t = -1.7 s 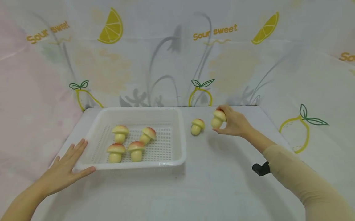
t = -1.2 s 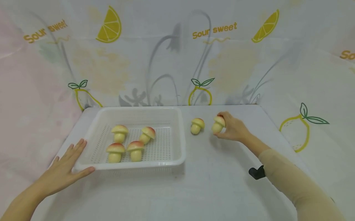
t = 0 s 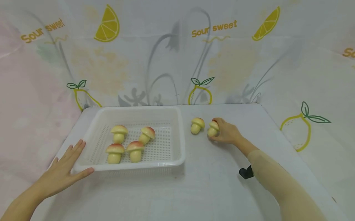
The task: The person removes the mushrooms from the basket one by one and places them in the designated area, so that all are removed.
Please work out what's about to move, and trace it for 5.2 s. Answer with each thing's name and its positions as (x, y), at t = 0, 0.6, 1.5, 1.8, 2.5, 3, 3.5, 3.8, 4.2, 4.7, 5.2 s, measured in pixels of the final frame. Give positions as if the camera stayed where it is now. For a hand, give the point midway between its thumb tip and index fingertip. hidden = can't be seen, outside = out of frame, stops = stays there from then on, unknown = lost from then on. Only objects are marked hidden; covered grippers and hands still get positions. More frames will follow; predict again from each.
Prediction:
right hand: (209, 129) (209, 130) (208, 129) (210, 127) (209, 120) (205, 118) (194, 112) (186, 112) (178, 114) (166, 115) (145, 111)

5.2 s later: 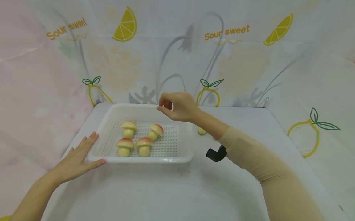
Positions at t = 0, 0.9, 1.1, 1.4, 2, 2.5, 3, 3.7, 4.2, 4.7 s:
right hand: (158, 108) (139, 127) (137, 131) (137, 139) (136, 149) (134, 149) (134, 150) (136, 147) (137, 152) (134, 146)

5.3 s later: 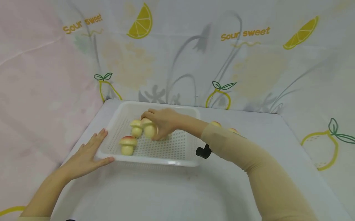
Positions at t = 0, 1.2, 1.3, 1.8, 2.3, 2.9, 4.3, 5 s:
toy mushroom with red-tinted cap: (149, 128) (168, 108) (169, 107) (181, 104) (193, 103) (211, 103) (237, 108) (251, 116)
right hand: (144, 130) (162, 110) (163, 108) (174, 106) (187, 104) (205, 104) (232, 108) (247, 117)

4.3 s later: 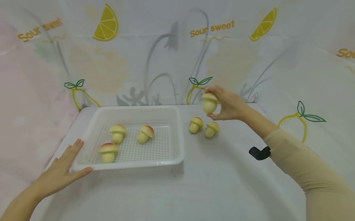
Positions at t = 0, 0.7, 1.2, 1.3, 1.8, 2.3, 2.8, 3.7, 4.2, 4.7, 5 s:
toy mushroom with red-tinted cap: (210, 103) (226, 109) (232, 112) (233, 113) (236, 121) (229, 129) (229, 132) stops
right hand: (205, 104) (221, 111) (228, 113) (228, 114) (231, 122) (225, 131) (224, 133) (223, 132) (223, 129) (222, 124) (223, 123)

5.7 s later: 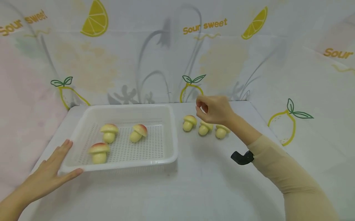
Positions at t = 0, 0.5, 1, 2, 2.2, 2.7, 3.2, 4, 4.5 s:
toy mushroom with red-tinted cap: (138, 133) (138, 133) (138, 133) (138, 133) (138, 133) (138, 133) (134, 134) (132, 135) (127, 129)
right hand: (198, 107) (173, 101) (139, 94) (120, 109) (119, 116) (124, 123) (127, 132) (124, 138) (122, 130)

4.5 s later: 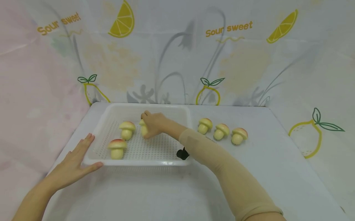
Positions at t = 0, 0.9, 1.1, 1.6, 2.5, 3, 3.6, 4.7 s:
toy mushroom with red-tinted cap: (144, 127) (141, 110) (141, 107) (141, 100) (148, 94) (158, 91) (173, 89) (209, 88)
right hand: (140, 128) (135, 113) (134, 109) (134, 101) (140, 94) (150, 92) (166, 89) (201, 88)

